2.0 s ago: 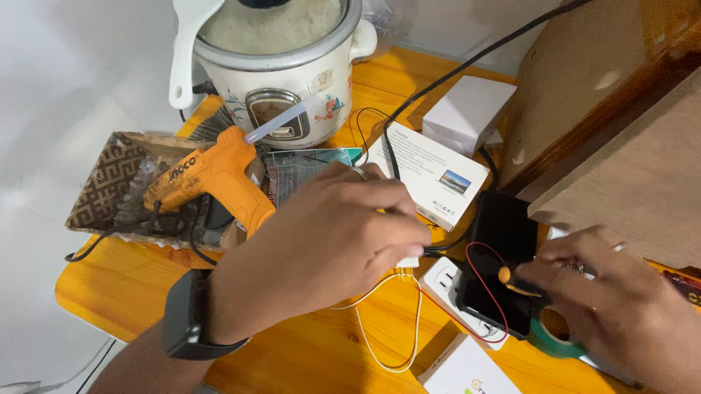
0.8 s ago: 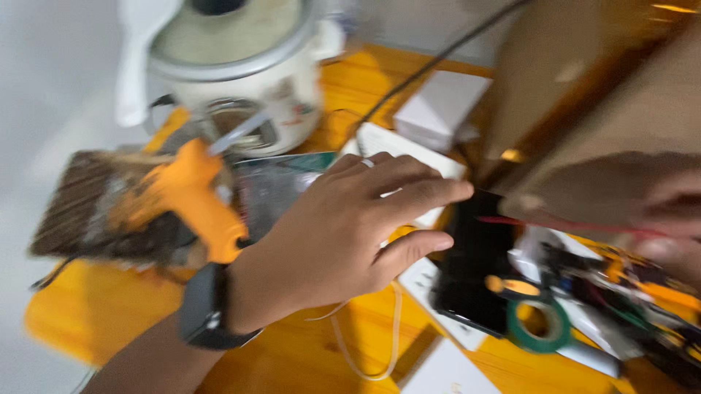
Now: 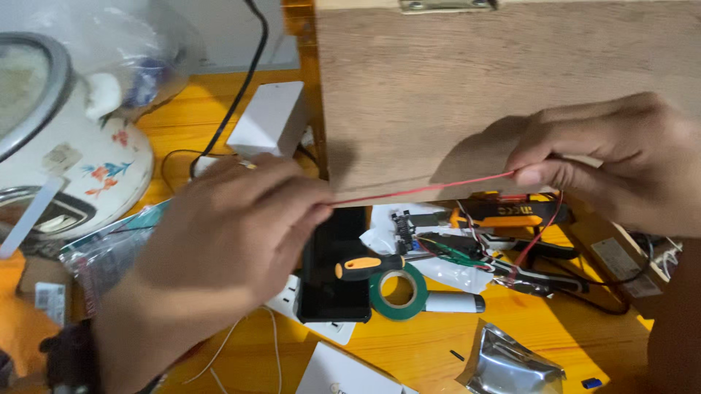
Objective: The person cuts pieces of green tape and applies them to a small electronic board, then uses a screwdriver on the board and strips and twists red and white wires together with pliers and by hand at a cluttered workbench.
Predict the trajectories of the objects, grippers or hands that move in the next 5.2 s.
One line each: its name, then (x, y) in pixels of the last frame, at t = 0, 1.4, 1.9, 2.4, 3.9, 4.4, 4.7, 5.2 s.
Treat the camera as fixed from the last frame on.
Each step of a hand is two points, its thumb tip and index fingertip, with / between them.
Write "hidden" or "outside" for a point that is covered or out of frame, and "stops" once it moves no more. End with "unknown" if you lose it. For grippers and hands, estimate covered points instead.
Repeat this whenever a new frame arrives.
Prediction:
red wire: (493, 177) (22, 121) (18, 148) (178, 257) (488, 222) (438, 255) (529, 183) outside
white wire: (276, 356) (276, 356) outside (312, 275) (668, 20) (397, 146) (554, 196) (679, 88)
small circuit board with blue terminal and leads: (404, 232) (404, 232) (404, 232) (404, 232) (404, 232) (407, 234) (409, 234) (434, 237)
left hand: (328, 214)/(326, 198) (25, 136)/(23, 108) (87, 160)/(84, 145) (237, 164)/(242, 160) (457, 188)/(464, 192) (462, 219)/(441, 189) (402, 236)/(411, 213) (425, 219)/(435, 212)
right hand: (519, 183)/(511, 184) (342, 291)/(296, 267) (250, 372)/(223, 350) (343, 218)/(335, 177) (547, 179)/(519, 169) (486, 235)/(456, 194) (560, 151)/(546, 136) (570, 148)/(543, 136)

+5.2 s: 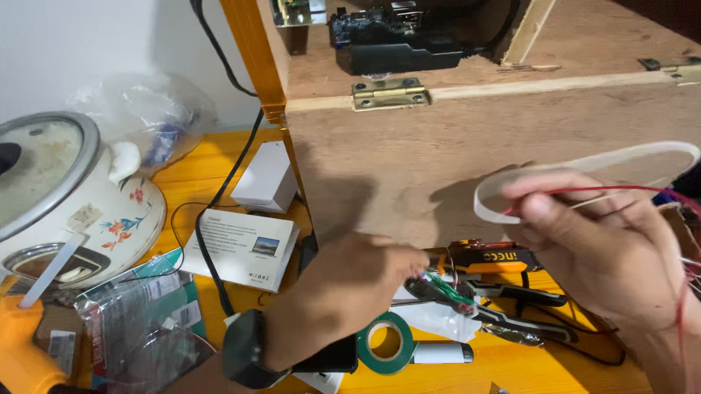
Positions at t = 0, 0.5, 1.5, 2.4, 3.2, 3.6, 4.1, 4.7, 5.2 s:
red wire: (646, 189) (649, 262) (664, 303) (608, 330) (602, 306) (586, 309) (584, 308) (533, 195) (523, 184)
white wire: (624, 156) (622, 289) (676, 231) (658, 315) (583, 287) (553, 281) (546, 255) (515, 250) (469, 263)
small circuit board with blue terminal and leads: (422, 285) (462, 238) (432, 233) (417, 244) (440, 274) (432, 286) (438, 290) (403, 255) (404, 251)
left hand: (413, 268)/(424, 260) (413, 259)/(437, 234) (393, 229)/(411, 227) (426, 277)/(435, 220) (449, 299)/(423, 281) (445, 300)/(461, 283) (441, 310)/(453, 290) (410, 263)/(434, 241) (404, 261)/(439, 233)
right hand: (540, 205)/(517, 193) (508, 234)/(508, 226) (511, 257)/(515, 252) (493, 279)/(496, 263) (474, 271)/(467, 265) (471, 272)/(455, 261) (472, 276)/(468, 271) (508, 263)/(468, 245) (485, 267)/(474, 246)

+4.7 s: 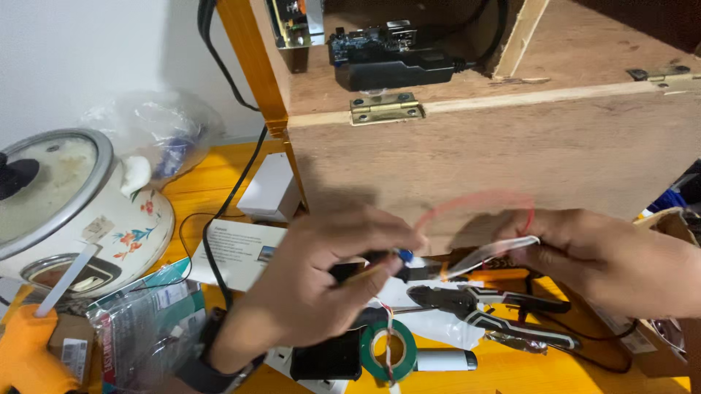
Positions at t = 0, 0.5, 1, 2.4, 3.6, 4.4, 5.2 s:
red wire: (509, 195) (500, 185) (474, 150) (484, 182) (472, 202) (465, 211) (473, 216)
white wire: (498, 248) (456, 263) (490, 330) stops
small circuit board with blue terminal and leads: (389, 258) (390, 254) (378, 237) (397, 264) (396, 270) (396, 273) (397, 277)
black and orange screwdriver: (372, 315) (372, 315) (363, 308) (587, 194) (526, 233) (495, 270) (502, 287)
left hand: (396, 265)/(418, 243) (391, 264)/(422, 235) (383, 239)/(407, 215) (410, 266)/(429, 252) (409, 278)/(426, 267) (408, 282)/(423, 275) (423, 277)/(435, 269)
right hand: (495, 261)/(457, 245) (473, 266)/(463, 245) (378, 328)/(361, 296) (538, 240)/(552, 177) (507, 278)/(581, 188) (539, 285)/(503, 284) (520, 310)/(535, 266)

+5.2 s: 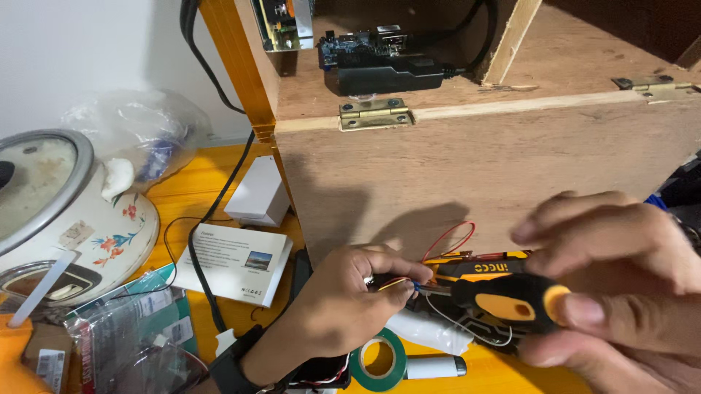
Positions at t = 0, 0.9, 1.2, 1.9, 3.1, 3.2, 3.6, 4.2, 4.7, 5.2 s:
red wire: (471, 224) (472, 222) (473, 223) (473, 228) (463, 228) (472, 229) (467, 210) (523, 283) (538, 267) (555, 285)
white wire: (482, 339) (482, 339) (482, 339) (482, 339) (482, 339) (482, 339) (482, 339) (457, 319) (459, 143) (475, 170)
small circuit board with blue terminal and leads: (394, 283) (395, 281) (396, 282) (397, 286) (394, 283) (394, 279) (392, 269) (389, 253) (389, 277) (404, 303)
black and orange screwdriver: (504, 303) (507, 288) (514, 282) (512, 276) (515, 264) (543, 252) (563, 269) (556, 240) (550, 221) (562, 213)
left hand: (420, 285)/(433, 277) (410, 289)/(424, 285) (412, 290)/(428, 285) (408, 295)/(423, 292) (421, 312)/(421, 282) (426, 306)/(428, 251) (417, 300)/(418, 260) (401, 274)/(411, 236) (393, 301)/(402, 286) (402, 329)/(442, 296)
right hand: (519, 323)/(535, 280) (534, 302)/(518, 288) (554, 294)/(540, 284) (519, 312)/(568, 256) (511, 287)/(546, 237) (531, 278)/(541, 236) (516, 282)/(504, 270) (490, 325)/(497, 323) (510, 216)/(506, 215) (519, 211)/(521, 205)

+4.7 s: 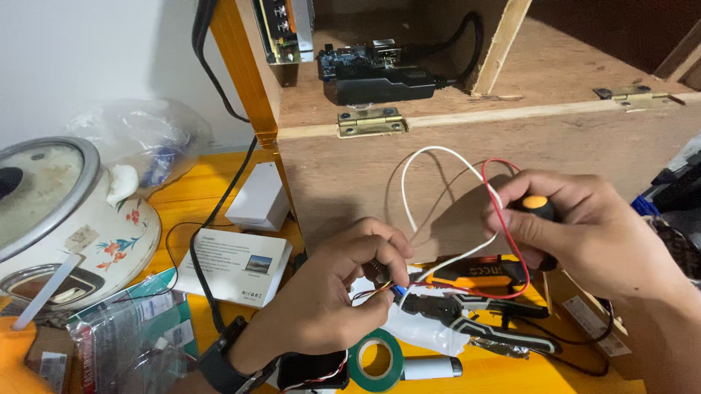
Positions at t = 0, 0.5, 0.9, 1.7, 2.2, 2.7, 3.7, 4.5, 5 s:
red wire: (524, 268) (540, 285) (545, 289) (537, 312) (528, 336) (534, 330) (538, 308) (531, 311) (511, 301)
white wire: (449, 152) (464, 177) (478, 215) (577, 230) (557, 246) (552, 248) (553, 242) (540, 243) (512, 258)
small circuit board with blue terminal and leads: (383, 279) (398, 304) (403, 309) (403, 293) (401, 285) (400, 284) (395, 278) (399, 279) (401, 280)
black and orange screwdriver: (536, 224) (546, 217) (559, 221) (514, 248) (503, 263) (497, 263) (494, 255) (486, 259) (461, 269)
left hand: (388, 302)/(396, 288) (397, 329)/(434, 296) (405, 334)/(438, 302) (413, 315)/(433, 290) (411, 310)/(420, 283) (411, 309)/(420, 282) (414, 303)/(423, 273) (416, 302)/(419, 274) (422, 299)/(414, 261)
right hand: (498, 220)/(494, 219) (506, 215)/(508, 210) (508, 208)/(519, 198) (463, 255)/(455, 252) (448, 275)/(447, 269) (445, 276)/(440, 270) (448, 264)/(442, 256) (439, 267)/(438, 264) (424, 277)/(423, 258)

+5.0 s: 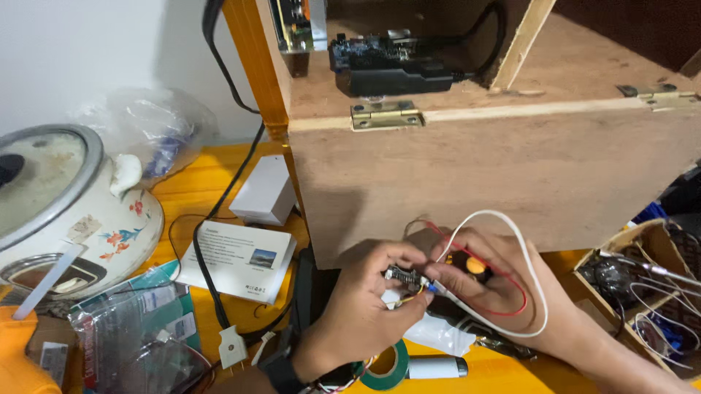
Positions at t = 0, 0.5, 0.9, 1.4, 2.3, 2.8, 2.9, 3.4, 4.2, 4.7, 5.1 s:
red wire: (524, 301) (522, 298) (520, 288) (517, 270) (488, 285) hidden hidden hidden hidden (483, 252) (485, 253)
white wire: (528, 257) (540, 256) (537, 260) (548, 257) (514, 257) hidden hidden hidden hidden (436, 256) (448, 253)
small circuit board with blue terminal and leads: (407, 277) (409, 276) (411, 287) (419, 296) (415, 307) (414, 301) (412, 301) (412, 302) (405, 299) stops
black and orange screwdriver: (472, 267) (478, 255) (473, 256) (480, 257) (607, 194) (484, 270) (476, 269) (473, 268) (449, 292) (456, 284) (458, 279)
left hand: (429, 297)/(422, 258) (427, 291)/(421, 265) (428, 294)/(427, 282) (430, 307)/(438, 292) (428, 322)/(445, 303) (426, 321)/(439, 303) (424, 323)/(436, 306) (426, 322)/(438, 308) (417, 318)/(426, 306) (416, 313)/(430, 300) (418, 308)/(427, 295)
right hand: (432, 275)/(432, 255) (440, 271)/(439, 269) (439, 271)/(439, 275) (445, 270)/(432, 266) (599, 234)/(592, 172) (497, 304)/(502, 242) (491, 301)/(494, 243) (480, 298)/(481, 239) (459, 320)/(451, 294) (463, 314)/(462, 289) (482, 300)/(492, 285)

